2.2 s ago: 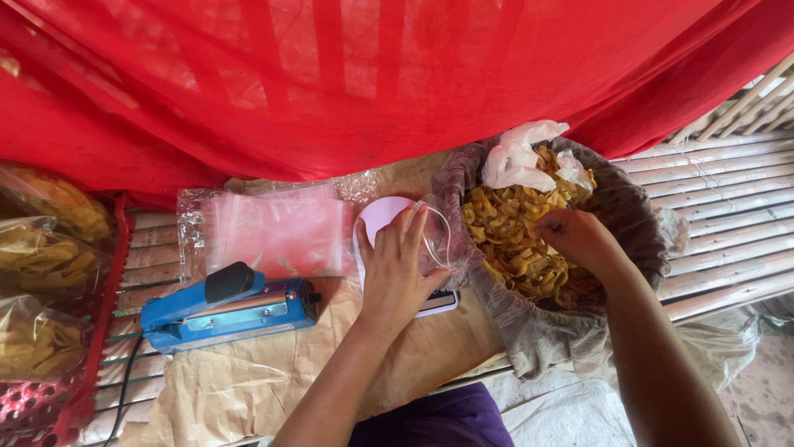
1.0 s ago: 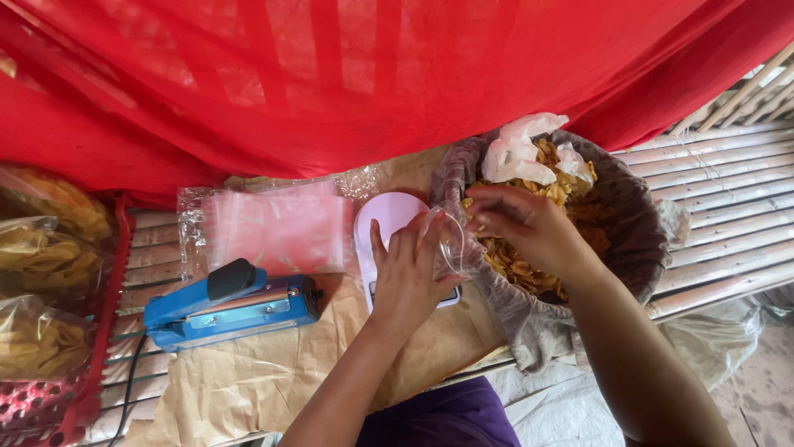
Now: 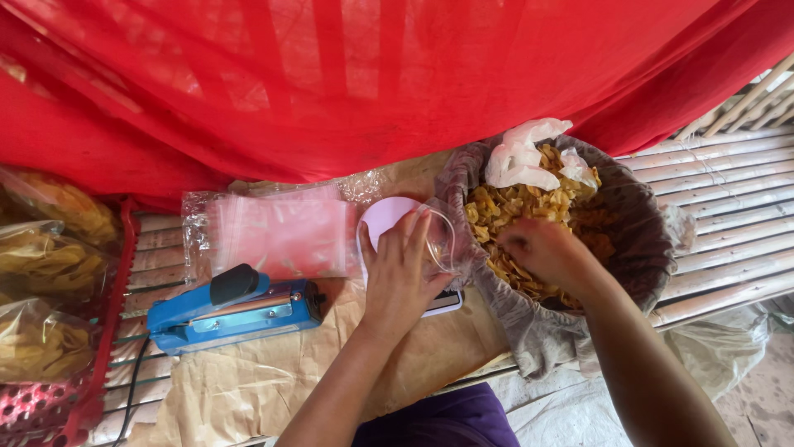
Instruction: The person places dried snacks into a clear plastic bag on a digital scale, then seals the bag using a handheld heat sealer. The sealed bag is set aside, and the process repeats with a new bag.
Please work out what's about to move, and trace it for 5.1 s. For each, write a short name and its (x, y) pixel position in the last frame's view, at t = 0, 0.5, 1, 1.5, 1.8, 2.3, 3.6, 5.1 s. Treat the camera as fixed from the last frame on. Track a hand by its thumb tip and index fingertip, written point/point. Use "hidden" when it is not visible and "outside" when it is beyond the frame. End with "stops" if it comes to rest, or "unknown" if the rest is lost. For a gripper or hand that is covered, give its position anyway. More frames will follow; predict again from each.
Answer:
clear plastic zip bag: (439, 238) (437, 239) (438, 240) (446, 242) (439, 235) (410, 226) (432, 235) (423, 233)
yellow dried chip: hidden hidden hidden (456, 235) (437, 227) (403, 231) hidden hidden
left hand: (452, 276)/(424, 211) (447, 279)/(419, 210) (449, 280)/(422, 212) (453, 277)/(426, 212) (451, 272)/(410, 205) (434, 256)/(381, 195) (446, 271)/(412, 207) (442, 268)/(400, 203)
right hand: (502, 252)/(497, 242) (545, 248)/(532, 232) (530, 247)/(534, 239) (475, 230)/(476, 223) (448, 217)/(443, 202) (536, 242)/(534, 239) (492, 214)/(487, 207) (526, 235)/(522, 235)

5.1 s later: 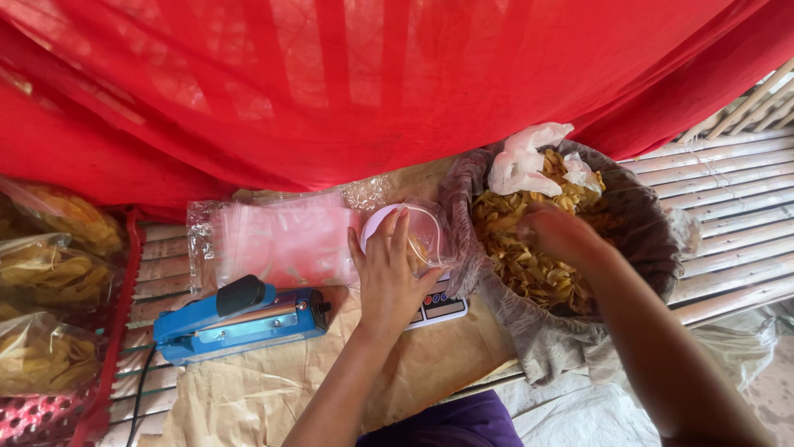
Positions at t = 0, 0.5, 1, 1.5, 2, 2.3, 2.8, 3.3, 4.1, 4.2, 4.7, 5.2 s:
clear plastic zip bag: (424, 240) (431, 240) (438, 240) (435, 241) (437, 240) (437, 241) (441, 242) (436, 243) (438, 243) (434, 243) (421, 242) (419, 242)
left hand: (443, 273)/(401, 210) (448, 276)/(412, 212) (454, 278)/(419, 211) (449, 277)/(414, 214) (455, 277)/(415, 212) (454, 277)/(415, 213) (453, 279)/(423, 215) (450, 278)/(416, 216) (456, 276)/(417, 214) (448, 276)/(413, 214) (441, 274)/(400, 215) (437, 278)/(398, 216)
right hand: (526, 240)/(522, 240) (517, 227)/(510, 215) (485, 197)/(475, 188) (510, 211)/(505, 204) (513, 216)/(510, 211) (538, 242)/(542, 237) (526, 235)/(522, 227) (530, 222)/(514, 209) (473, 205)/(464, 198) (477, 201)/(471, 197) (538, 259)/(517, 244) (514, 234)/(515, 220)

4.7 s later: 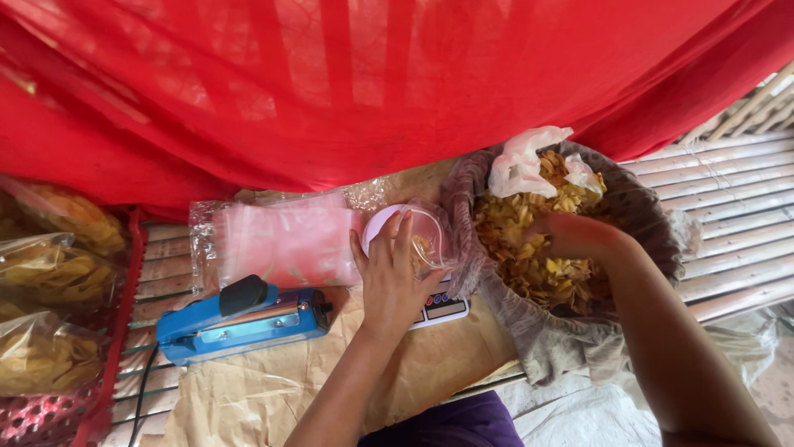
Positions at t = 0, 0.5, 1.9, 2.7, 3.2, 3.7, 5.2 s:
clear plastic zip bag: (426, 241) (424, 240) (435, 237) (433, 239) (430, 240) (426, 241) (442, 243)
left hand: (446, 272)/(405, 213) (442, 276)/(403, 214) (453, 272)/(413, 211) (449, 273)/(409, 213) (448, 274)/(408, 213) (446, 274)/(404, 215) (458, 277)/(421, 214)
right hand: (543, 258)/(522, 243) (519, 232)/(520, 218) (541, 204)/(537, 197) (513, 255)/(493, 235) (513, 247)/(503, 234) (551, 251)/(539, 229) (486, 203)/(474, 202)

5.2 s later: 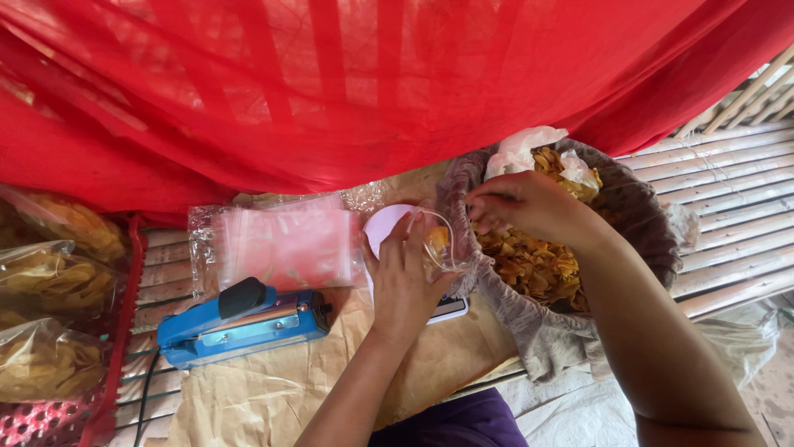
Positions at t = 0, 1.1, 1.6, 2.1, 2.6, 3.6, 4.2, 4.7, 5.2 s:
right hand: (481, 203)/(469, 202) (485, 226)/(485, 219) (521, 262)/(525, 255) (490, 211)/(487, 206) (498, 211)/(498, 206) (504, 209)/(502, 201) (492, 224)/(477, 204) (552, 218)/(537, 212) (500, 210)/(492, 204)

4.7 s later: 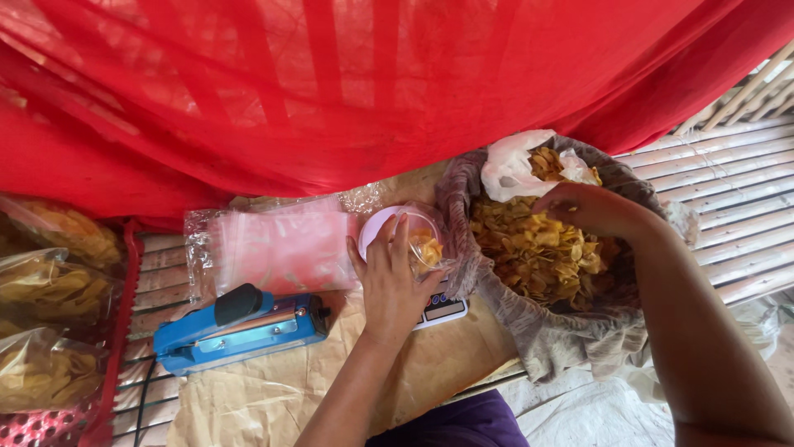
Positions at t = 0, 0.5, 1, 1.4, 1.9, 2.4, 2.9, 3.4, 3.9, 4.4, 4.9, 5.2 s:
crumpled white plastic bag: (515, 166) (515, 166) (515, 166) (515, 166) (515, 166) (515, 166) (512, 153) (525, 197) (611, 202) (628, 215) stops
yellow dried chip: hidden hidden (492, 210) (434, 232) hidden hidden hidden hidden hidden hidden hidden hidden
right hand: (549, 218)/(534, 213) (497, 211)/(489, 205) (506, 212)/(501, 211) (505, 203)/(498, 197) (559, 232)/(554, 227) (526, 218)/(529, 218) (478, 188)/(476, 176) (538, 211)/(533, 199) (604, 201)/(618, 174) (555, 217)/(567, 209) (510, 226)/(501, 217) (512, 202)/(508, 196)

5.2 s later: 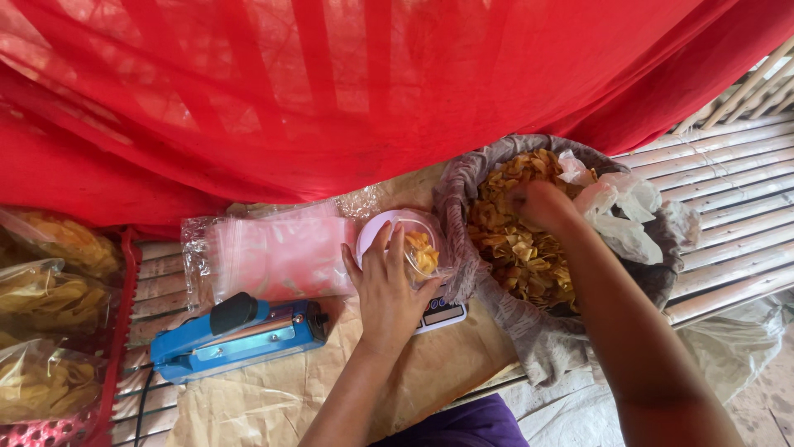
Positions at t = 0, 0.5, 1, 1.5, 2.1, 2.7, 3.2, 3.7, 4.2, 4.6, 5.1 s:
clear plastic zip bag: (421, 248) (422, 250) (423, 248) (410, 248) (397, 208) (399, 215) (408, 219) (399, 200) (403, 231) (404, 224) (405, 222)
yellow dried chip: hidden hidden (478, 188) (414, 238) hidden hidden hidden hidden hidden hidden hidden
left hand: (439, 284)/(396, 225) (444, 282)/(398, 226) (445, 280)/(401, 224) (440, 273)/(378, 225) (367, 265)/(315, 249) (374, 260)/(374, 260) (396, 262)/(397, 263) (366, 282)/(326, 242) (410, 236)/(371, 183) (404, 244)/(360, 197) (364, 226)/(365, 210)
right hand: (509, 205)/(505, 199) (484, 224)/(491, 213) (497, 192)/(490, 186) (469, 199)/(459, 185) (434, 192)/(434, 183) (435, 185)/(431, 174) (418, 205)/(420, 194) (436, 171)/(434, 158) (423, 216)/(411, 208) (531, 186)/(522, 180) (542, 205)/(538, 195)

